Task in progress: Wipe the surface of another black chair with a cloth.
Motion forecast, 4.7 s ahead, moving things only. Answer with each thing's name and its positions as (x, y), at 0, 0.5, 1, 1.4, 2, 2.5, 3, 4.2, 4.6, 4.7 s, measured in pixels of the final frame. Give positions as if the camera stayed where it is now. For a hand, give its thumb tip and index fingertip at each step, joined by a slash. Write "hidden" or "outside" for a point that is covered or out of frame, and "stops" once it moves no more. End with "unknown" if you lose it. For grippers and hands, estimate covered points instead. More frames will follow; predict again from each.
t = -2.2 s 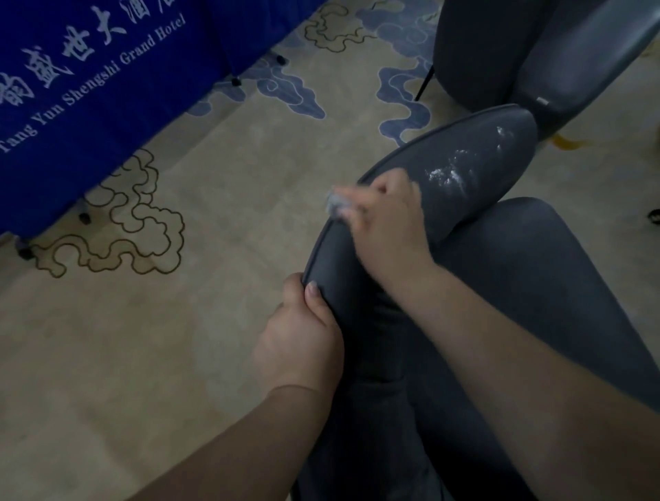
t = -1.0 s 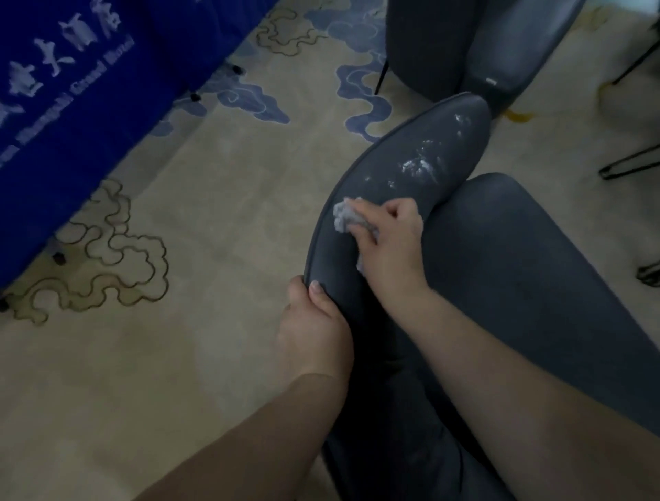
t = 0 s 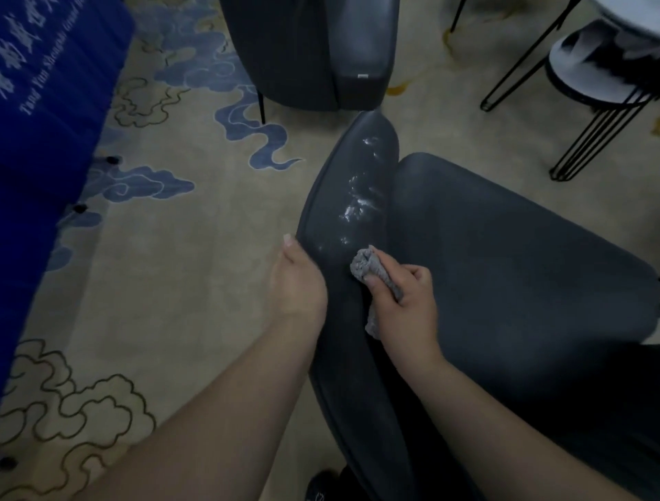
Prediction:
small grey cloth: (369, 270) (357, 212) (340, 191) (348, 177) (359, 137) (341, 168) (343, 183) (327, 230) (316, 199) (310, 238)
left hand: (281, 236)/(290, 245) (284, 242)/(299, 260) (287, 242)/(299, 258) (287, 241)/(301, 257) (286, 241)/(302, 254) (286, 241)/(303, 258) (287, 241)/(305, 258) (287, 277)/(292, 263) stops
right hand: (368, 274)/(371, 246) (358, 218)/(357, 189) (344, 190)/(337, 164) (350, 179)/(346, 152) (363, 138)/(361, 115) (348, 167)/(342, 142) (348, 183)/(342, 163) (332, 229)/(321, 206) (316, 193)/(309, 178) (313, 234)/(302, 215)

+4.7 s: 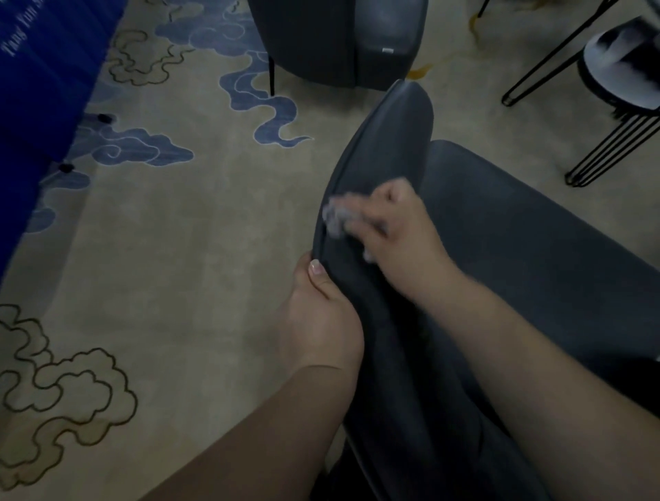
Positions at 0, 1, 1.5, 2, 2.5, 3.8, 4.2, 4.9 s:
small grey cloth: (338, 217) (387, 342) (419, 294) (259, 173) (278, 88) outside outside outside
left hand: (308, 262)/(312, 248) (316, 261)/(320, 258) (222, 319)/(227, 276) (41, 205)/(84, 170) (129, 75)/(160, 58) outside outside outside
right hand: (343, 213)/(331, 189) (387, 342)/(375, 325) (428, 295)/(417, 264) (255, 161)/(268, 151) (270, 70)/(288, 75) outside outside outside

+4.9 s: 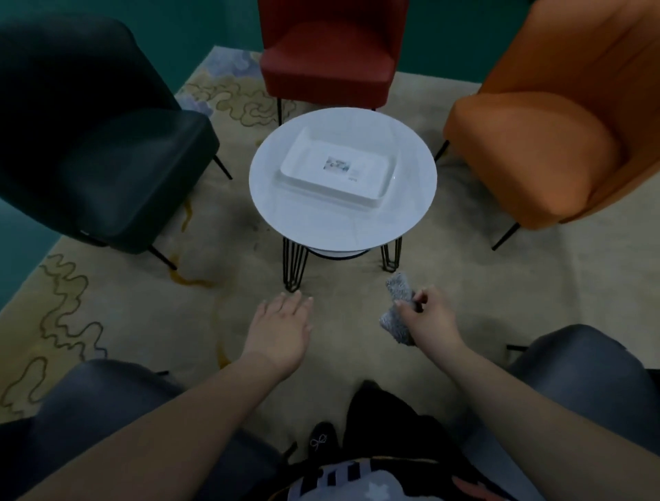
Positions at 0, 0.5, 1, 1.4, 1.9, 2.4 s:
small grey cloth: (398, 307) (380, 203) (351, 164) (350, 160) (353, 157) (347, 158)
left hand: (311, 318)/(310, 292) (308, 217)/(306, 201) (291, 166)/(297, 155) (303, 156)/(309, 146) (315, 185)/(314, 152) (317, 182)/(317, 150)
right hand: (399, 300)/(417, 306) (378, 201)/(396, 201) (350, 163)/(361, 166) (350, 160)/(358, 163) (352, 159)/(361, 158) (345, 161)/(352, 158)

